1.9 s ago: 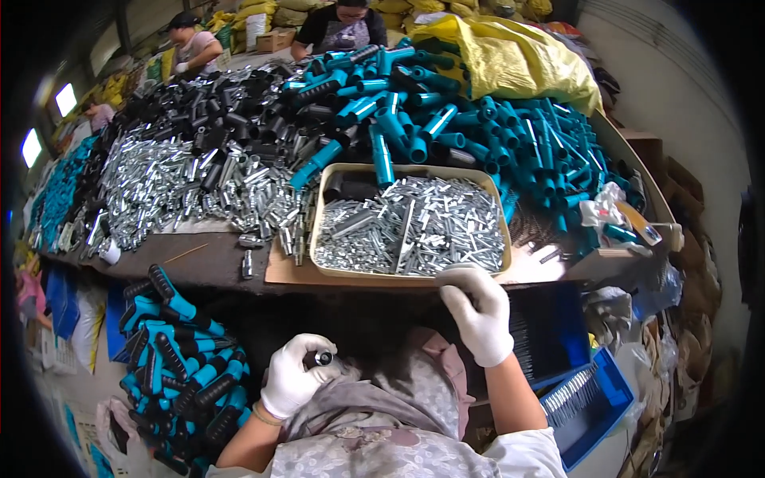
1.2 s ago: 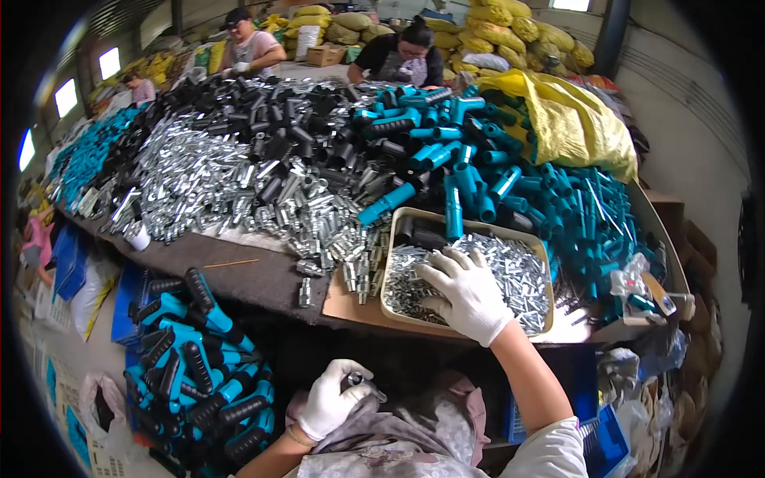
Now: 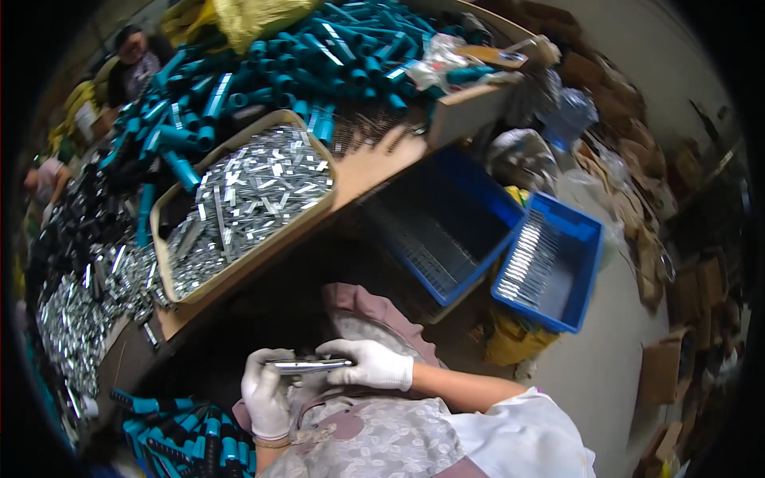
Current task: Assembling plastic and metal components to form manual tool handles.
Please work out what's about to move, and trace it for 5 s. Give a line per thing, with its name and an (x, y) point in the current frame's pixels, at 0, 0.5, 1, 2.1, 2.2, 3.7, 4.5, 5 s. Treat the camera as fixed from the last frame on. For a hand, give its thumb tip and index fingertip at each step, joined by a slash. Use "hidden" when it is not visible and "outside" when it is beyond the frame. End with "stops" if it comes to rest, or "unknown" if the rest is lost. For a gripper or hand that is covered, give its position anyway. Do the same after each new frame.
long metal tube assembly: (308, 364) (322, 379) (320, 369) hidden hidden (178, 219) stops
dark blue bin of metal rods: (439, 227) (439, 227) (439, 227) (439, 227) (439, 227) (422, 224) (430, 227) (432, 225)
left hand: (271, 360)/(277, 355) (335, 391)/(326, 366) (326, 381)/(316, 364) (179, 221)/(178, 207) (181, 224)/(181, 210) (384, 242)/(382, 241) (384, 248)/(383, 247) (386, 242)/(385, 241)
right hand: (330, 375)/(322, 354) (332, 382)/(335, 377) (355, 340)/(363, 351) (453, 309)/(447, 308) (452, 309)/(447, 308) (460, 281)/(468, 277) (467, 274)/(472, 274) (462, 287)/(468, 289)

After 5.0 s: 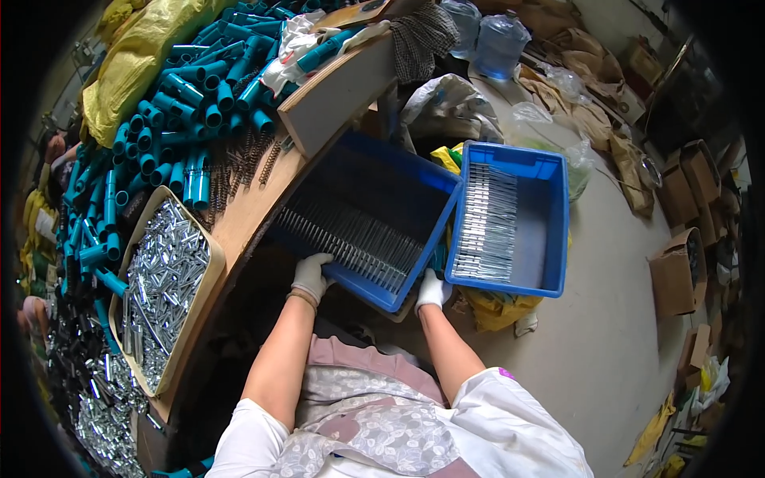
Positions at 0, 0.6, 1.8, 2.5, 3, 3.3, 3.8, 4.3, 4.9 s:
bright blue bin of metal rods: (509, 220) (509, 220) (509, 220) (509, 220) (509, 220) (509, 220) (511, 221) (506, 221) (534, 249)
left hand: (327, 252)/(328, 250) (335, 249)/(336, 246) (332, 251)/(329, 246) (338, 247)/(338, 252) (338, 247)/(337, 256) (327, 253)/(304, 243) (462, 272)/(448, 256) (462, 274)/(461, 261) (468, 300)/(478, 286)
right hand: (427, 267)/(437, 266) (440, 266)/(442, 268) (426, 260)/(430, 265) (428, 271)/(420, 280) (411, 277)/(415, 276) (489, 278)/(487, 278) (549, 220)/(556, 212) (553, 220)/(552, 208) (595, 246)/(592, 224)

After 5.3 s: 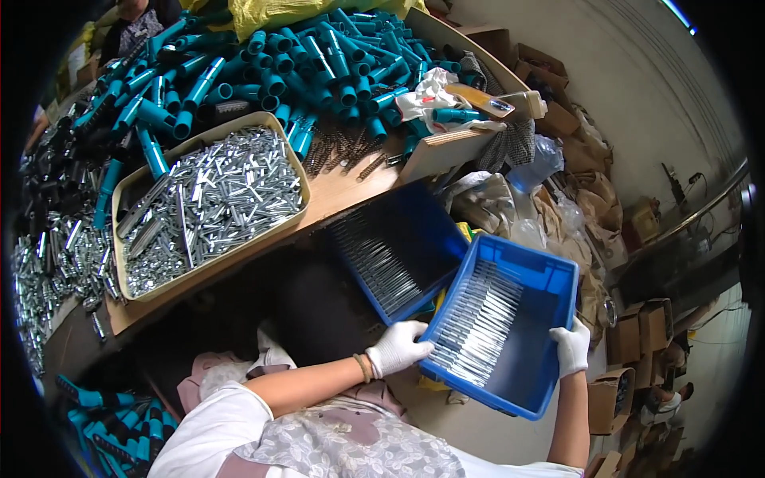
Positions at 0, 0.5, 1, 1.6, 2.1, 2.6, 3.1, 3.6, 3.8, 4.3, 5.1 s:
bright blue bin of metal rods: (502, 325) (487, 303) (452, 264) (435, 262) (447, 264) (443, 255) (440, 251) (434, 245) stops
yellow woven sack: (435, 380) (435, 380) (435, 380) (435, 380) (435, 380) (435, 380) (435, 380) (435, 380) (435, 380) (501, 318) (490, 319)
left hand: (432, 345)/(436, 336) (411, 307)/(414, 299) (377, 266)/(382, 262) (371, 253)/(373, 249) (380, 251)/(384, 242) (386, 240)/(391, 232) (375, 239)/(369, 234) (342, 229)/(341, 224) (329, 253)/(331, 244) (342, 292)/(350, 285) (343, 300)/(353, 291)
right hand: (555, 332)/(554, 317) (545, 314)/(544, 298) (507, 276)/(506, 263) (487, 278)/(487, 269) (503, 280)/(502, 268) (492, 278)/(492, 271) (481, 274)/(483, 267) (492, 270)/(479, 267) (474, 297)/(473, 290) (442, 321)/(461, 307) (457, 319)/(458, 314)

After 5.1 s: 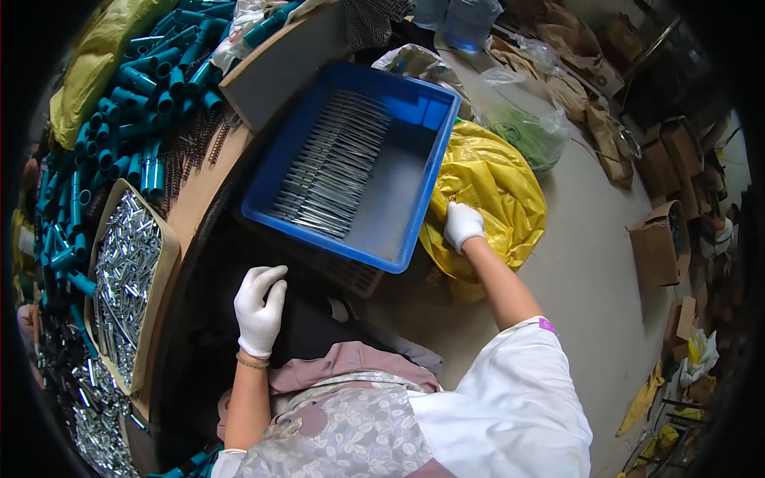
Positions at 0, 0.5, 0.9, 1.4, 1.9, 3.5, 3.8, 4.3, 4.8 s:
tangled bunch of dark springs: hidden hidden hidden hidden hidden hidden (497, 196) (472, 233) (524, 170)
left hand: (282, 283)/(283, 269) (280, 286)/(280, 273) (287, 286)/(287, 273) (295, 287)/(294, 272) (299, 286)/(296, 273) (283, 288)/(281, 277) (279, 296)/(277, 286) (274, 309)/(271, 299) (273, 309)/(270, 298)
right hand: (452, 218)/(452, 213) (551, 191)/(551, 182) (473, 192)/(477, 180) (451, 186)/(457, 170) (458, 183)/(464, 174) (491, 213)/(494, 191) (504, 223)/(507, 202) (480, 262)/(471, 237) (533, 158)/(529, 163)

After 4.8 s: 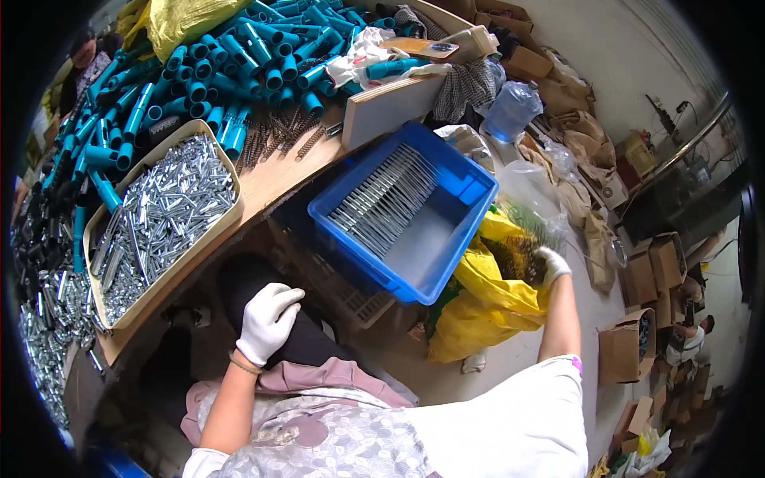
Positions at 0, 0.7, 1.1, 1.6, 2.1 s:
tangled bunch of dark springs: (524, 257) (513, 259) (526, 275) outside (74, 154)
left hand: (295, 306)/(299, 295) (302, 303)/(307, 293) (296, 306)/(299, 297) (307, 307)/(309, 297) (177, 336)/(152, 295)
right hand: (534, 248)/(530, 251) (515, 269)/(516, 265) (525, 276)/(529, 261) (420, 18)/outside (75, 150)/(58, 104)

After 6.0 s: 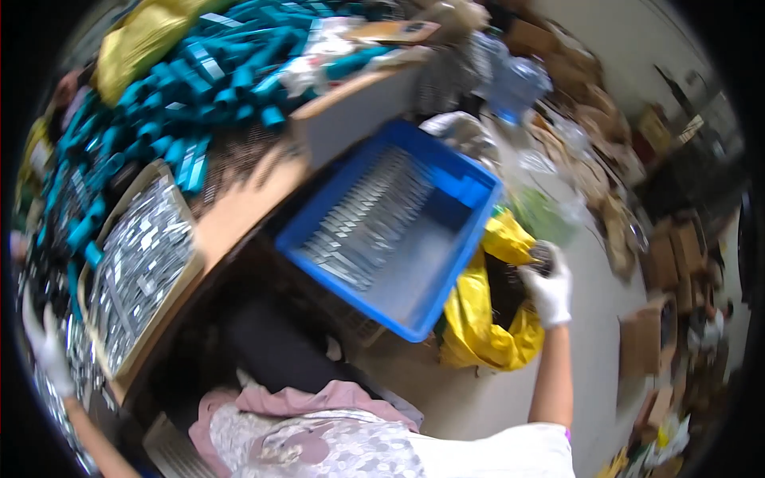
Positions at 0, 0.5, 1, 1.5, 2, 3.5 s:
tangled bunch of dark springs: (538, 258) (142, 64) (58, 168) (74, 185) stops
small cluster of wire springs: hidden hidden hidden (65, 281) (187, 407) (141, 408)
left hand: (42, 308)/(29, 286) (54, 317)/(35, 301) (81, 280)/(54, 272) (93, 286)/(88, 272) (98, 289)/(86, 270) (144, 431)/(136, 413)
right hand: (525, 269)/(537, 245) (67, 84)/(89, 55) (39, 182)/(40, 160) (65, 278)/(60, 271) (179, 390)/(173, 389) (143, 397)/(154, 411)

